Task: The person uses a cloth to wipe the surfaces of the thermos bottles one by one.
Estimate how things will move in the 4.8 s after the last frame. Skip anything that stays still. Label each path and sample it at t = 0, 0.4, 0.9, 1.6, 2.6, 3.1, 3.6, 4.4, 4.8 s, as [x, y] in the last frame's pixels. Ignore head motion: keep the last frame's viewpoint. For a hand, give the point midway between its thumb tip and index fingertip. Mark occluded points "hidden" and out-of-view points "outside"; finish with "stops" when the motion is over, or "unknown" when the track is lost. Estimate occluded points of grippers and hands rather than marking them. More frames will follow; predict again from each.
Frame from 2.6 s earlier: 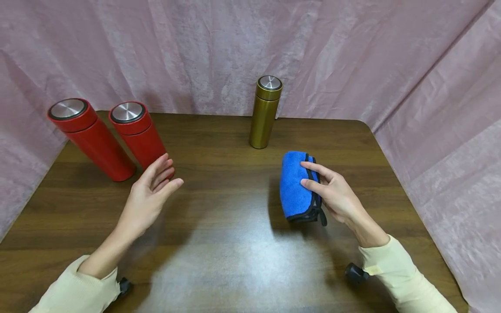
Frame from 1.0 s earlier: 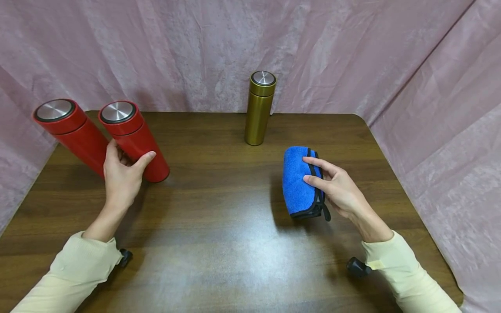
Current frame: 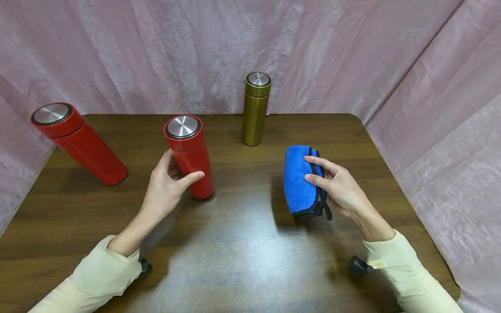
red thermos bottle: [192, 159] [218, 165] [237, 173] [238, 178] stops
blue cloth with black trim: [303, 181] [304, 180] [305, 183] [305, 185] [291, 172] [286, 175] [271, 161] [291, 159] [287, 169]
left hand: [193, 160] [219, 168] [236, 176] stops
right hand: [302, 166] [304, 166] [302, 166] [300, 165] [277, 154] [269, 157] [255, 142] [273, 142] [268, 151]

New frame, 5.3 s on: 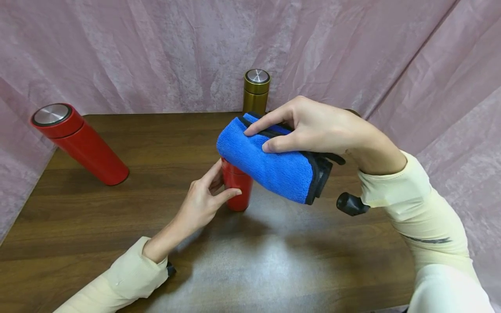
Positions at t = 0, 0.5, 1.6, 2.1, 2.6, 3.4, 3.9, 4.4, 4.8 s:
blue cloth with black trim: [272, 160] [275, 149] [278, 165] [269, 153] [275, 146] [272, 136] [270, 152] [269, 182] [267, 194]
right hand: [254, 143] [258, 132] [260, 147] [250, 137] [257, 127] [269, 124] [262, 142] [255, 166] [250, 176]

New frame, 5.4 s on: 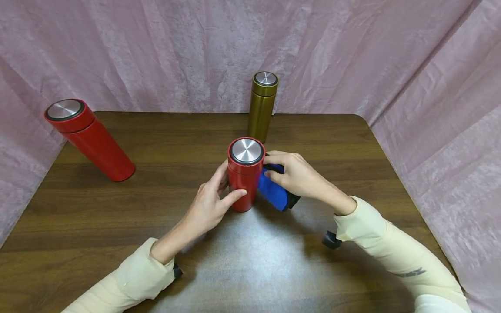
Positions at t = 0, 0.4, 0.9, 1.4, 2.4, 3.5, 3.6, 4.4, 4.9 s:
red thermos bottle: [244, 175] [245, 175] [245, 175] [245, 175] [244, 171] [237, 161] stops
blue cloth with black trim: [276, 187] [280, 165] [278, 154] [275, 179] [270, 199] [270, 148] [267, 150] [266, 184] [273, 212]
left hand: [239, 174] [239, 175] [238, 174] [238, 175] [237, 169] [231, 151] stops
right hand: [258, 168] [266, 151] [272, 144] [263, 167] [255, 179] [266, 143] [263, 146] [258, 179] [261, 203]

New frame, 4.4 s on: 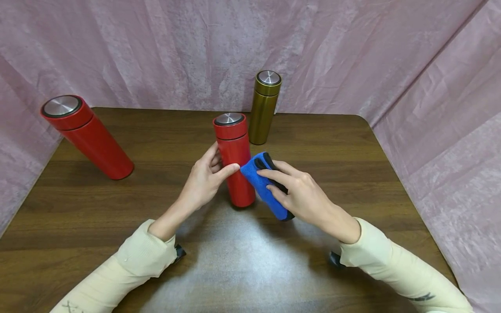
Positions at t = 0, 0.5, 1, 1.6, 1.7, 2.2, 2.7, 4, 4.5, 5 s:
red thermos bottle: [236, 161] [236, 161] [238, 161] [242, 163] [243, 164] [240, 163] [237, 162] [237, 161] [231, 159] [198, 135]
blue cloth with black trim: [268, 185] [275, 214] [282, 211] [285, 178] [286, 173] [280, 157] [268, 175] [274, 218] [280, 216] [283, 192]
left hand: [231, 151] [231, 151] [233, 153] [237, 156] [237, 157] [234, 156] [233, 156] [231, 153] [224, 150] [192, 133]
right hand: [260, 180] [262, 204] [267, 199] [271, 162] [273, 156] [273, 146] [260, 168] [261, 208] [266, 204] [280, 179]

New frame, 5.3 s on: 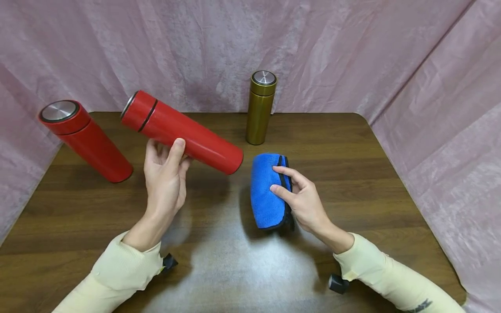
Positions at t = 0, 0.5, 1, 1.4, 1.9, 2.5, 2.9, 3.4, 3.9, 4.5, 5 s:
red thermos bottle: [183, 134] [184, 138] [188, 138] [186, 135] [182, 135] [184, 138] [186, 141] [186, 141] [186, 139] [183, 137] [189, 143]
blue cloth with black trim: [270, 191] [262, 178] [255, 177] [245, 193] [250, 196] [258, 171] [259, 168] [254, 170] [245, 192] [255, 194] [262, 179]
right hand: [269, 177] [262, 164] [254, 161] [246, 175] [253, 180] [262, 158] [260, 153] [251, 156] [244, 172] [254, 178] [261, 165]

